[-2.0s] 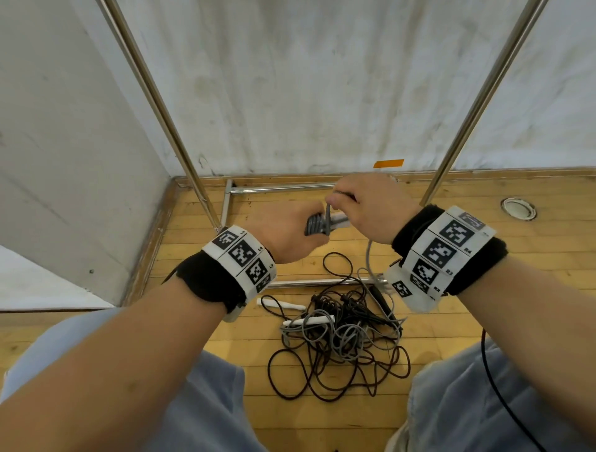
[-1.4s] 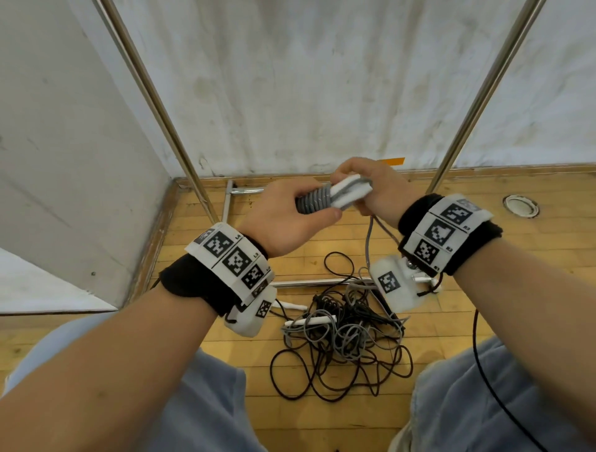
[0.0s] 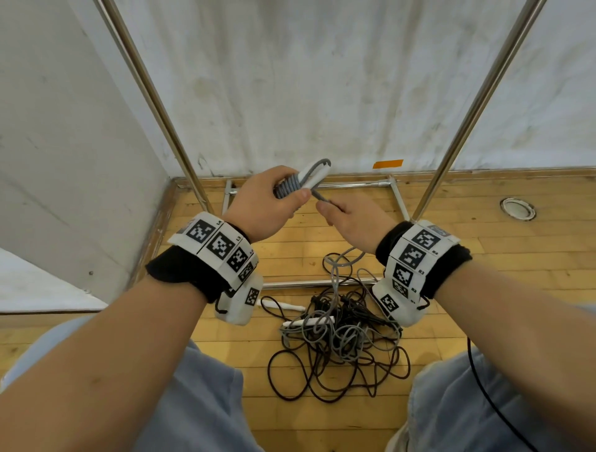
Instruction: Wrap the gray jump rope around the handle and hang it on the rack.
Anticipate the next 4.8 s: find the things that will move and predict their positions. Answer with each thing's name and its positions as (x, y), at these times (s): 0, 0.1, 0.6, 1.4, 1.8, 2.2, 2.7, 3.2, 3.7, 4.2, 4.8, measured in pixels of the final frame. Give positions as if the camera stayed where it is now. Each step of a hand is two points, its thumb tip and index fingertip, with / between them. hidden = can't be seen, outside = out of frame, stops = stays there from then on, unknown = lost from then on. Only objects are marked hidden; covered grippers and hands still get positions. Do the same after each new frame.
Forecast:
gray jump rope with white handles: (291, 185) (289, 188) (292, 208) (313, 214) (303, 187) (304, 188) (285, 175) (286, 173) (305, 205) (320, 206) (297, 181)
left hand: (309, 186)/(304, 180) (304, 188)/(297, 177) (296, 215)/(291, 206) (333, 219)/(327, 213) (326, 188)/(320, 174) (323, 187)/(319, 185) (304, 172)/(298, 172) (301, 173)/(289, 169) (318, 213)/(316, 204) (344, 214)/(335, 211) (322, 185)/(302, 187)
right hand: (317, 199)/(333, 224) (312, 203)/(327, 229) (316, 210)/(325, 231) (335, 179)/(330, 188) (317, 204)/(309, 213) (312, 203)/(310, 209) (312, 193)/(310, 198) (312, 193)/(330, 207) (314, 186)/(325, 201) (331, 168)/(338, 176) (318, 188)/(315, 200)

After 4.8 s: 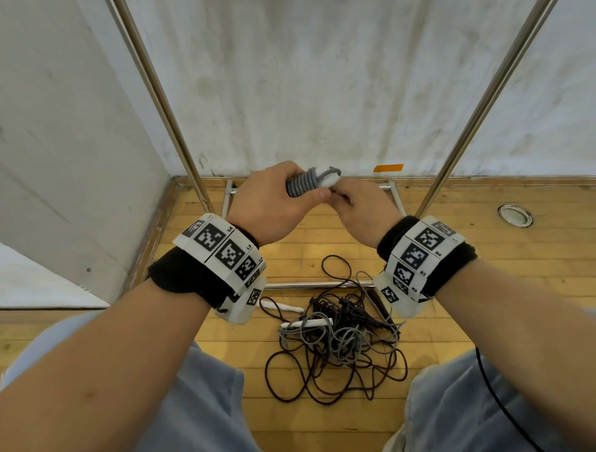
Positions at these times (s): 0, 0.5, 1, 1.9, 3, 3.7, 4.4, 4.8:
gray jump rope with white handles: (303, 183) (288, 189) (321, 220) (301, 178) (311, 187) (306, 195) (302, 203) (303, 199)
left hand: (328, 186)/(307, 188) (301, 191)/(284, 185) (341, 233)/(337, 208) (329, 174)/(312, 187) (325, 190)/(317, 177) (331, 195)/(312, 184) (316, 189)/(306, 175) (321, 184)/(311, 172)
right hand: (323, 189)/(319, 202) (316, 204)/(328, 221) (323, 195)/(330, 206) (324, 185)/(314, 196) (326, 200)/(331, 221) (328, 192)/(332, 198) (336, 181)/(320, 189) (332, 180)/(319, 187)

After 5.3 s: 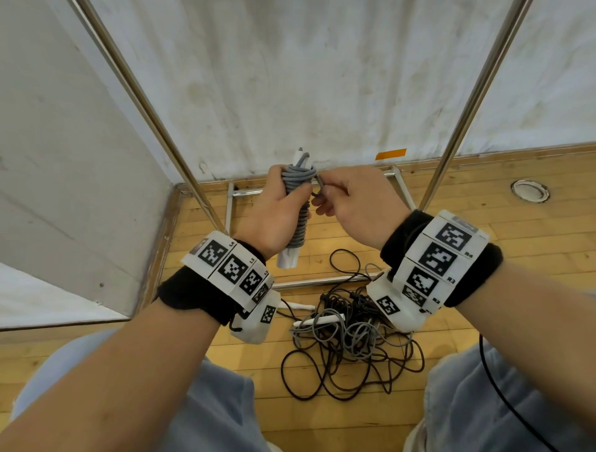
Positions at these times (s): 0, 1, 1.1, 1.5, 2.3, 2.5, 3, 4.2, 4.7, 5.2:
gray jump rope with white handles: (298, 200) (293, 203) (295, 201) (304, 209) (308, 198) (309, 198) (314, 203) (309, 192) (317, 199) (302, 182)
left hand: (307, 183)/(304, 177) (319, 207)/(309, 188) (319, 203)/(310, 181) (320, 189)/(331, 182) (317, 168)/(320, 161) (317, 164)/(319, 162) (318, 156)/(329, 173) (324, 182)/(325, 177) (322, 167)/(329, 169) (335, 174)/(314, 161)
right hand: (325, 181)/(311, 193) (314, 191)/(314, 182) (318, 188)/(321, 182) (329, 183)/(340, 181) (328, 174)/(326, 161) (322, 173)/(324, 159) (323, 177)/(330, 171) (333, 187)/(332, 190) (357, 161)/(357, 163) (329, 179)/(322, 175)

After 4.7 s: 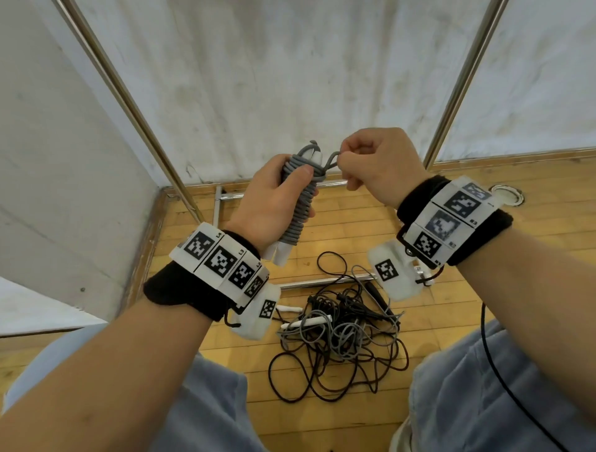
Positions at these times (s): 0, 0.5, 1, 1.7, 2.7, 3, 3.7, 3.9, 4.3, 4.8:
gray jump rope with white handles: (302, 199) (288, 183) (287, 178) (294, 185) (298, 212) (295, 205) outside outside outside outside
left hand: (307, 168)/(313, 170) (319, 175)/(299, 162) (310, 170)/(293, 162) (318, 158)/(308, 166) (322, 170)/(316, 183) (305, 170)/(308, 150) outside unknown
right hand: (340, 162)/(340, 164) (314, 180)/(307, 176) (307, 166)/(300, 178) (321, 136)/(316, 164) (327, 141)/(321, 167) (311, 131)/(306, 139) outside unknown

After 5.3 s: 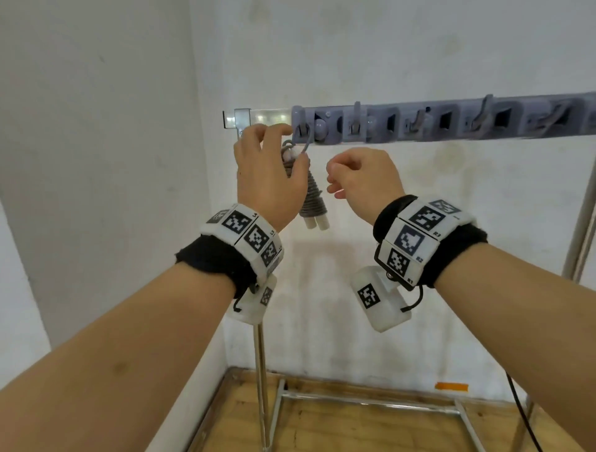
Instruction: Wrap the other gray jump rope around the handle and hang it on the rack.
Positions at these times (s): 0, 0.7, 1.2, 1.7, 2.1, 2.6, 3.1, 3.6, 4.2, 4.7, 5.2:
left hand: (302, 152)/(291, 132) outside outside outside outside outside (376, 418)/(377, 433) (391, 446)/outside (395, 428)/(402, 440) (390, 412)/(393, 427) outside
right hand: (332, 163)/(326, 166) outside outside outside outside (417, 413)/(414, 417) (444, 430)/(436, 417) (392, 425)/(396, 445) (437, 420)/(436, 414) outside (440, 413)/(438, 428)

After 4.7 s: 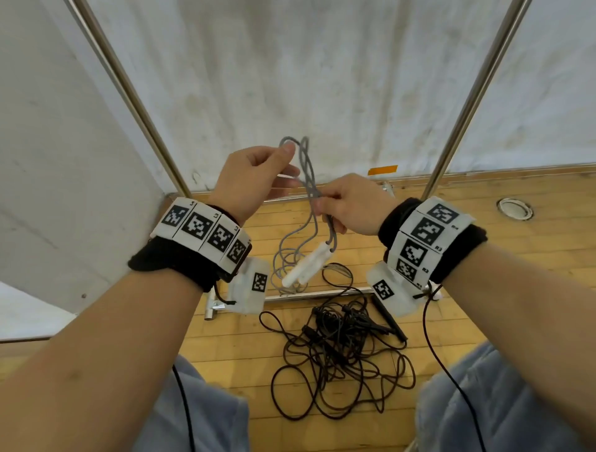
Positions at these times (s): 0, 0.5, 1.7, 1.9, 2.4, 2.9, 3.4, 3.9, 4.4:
gray jump rope with white handles: (312, 233) (314, 198) (321, 176) (323, 173) (318, 168) (290, 123) (250, 113) (222, 106) (230, 126)
left hand: (292, 147)/(296, 163) (329, 208)/(318, 206) (309, 194)/(310, 191) (314, 197)/(310, 177) (307, 186)/(298, 190) (305, 158)/(298, 160) (268, 127)/(279, 137) (249, 122)/(256, 130) (235, 149)/(231, 156)
right hand: (312, 198)/(320, 217) (349, 139)/(344, 151) (345, 134)/(347, 153) (349, 131)/(351, 150) (355, 128)/(348, 150) (319, 151)/(313, 161) (293, 186)/(295, 211) (280, 205)/(299, 233) (304, 197)/(325, 215)

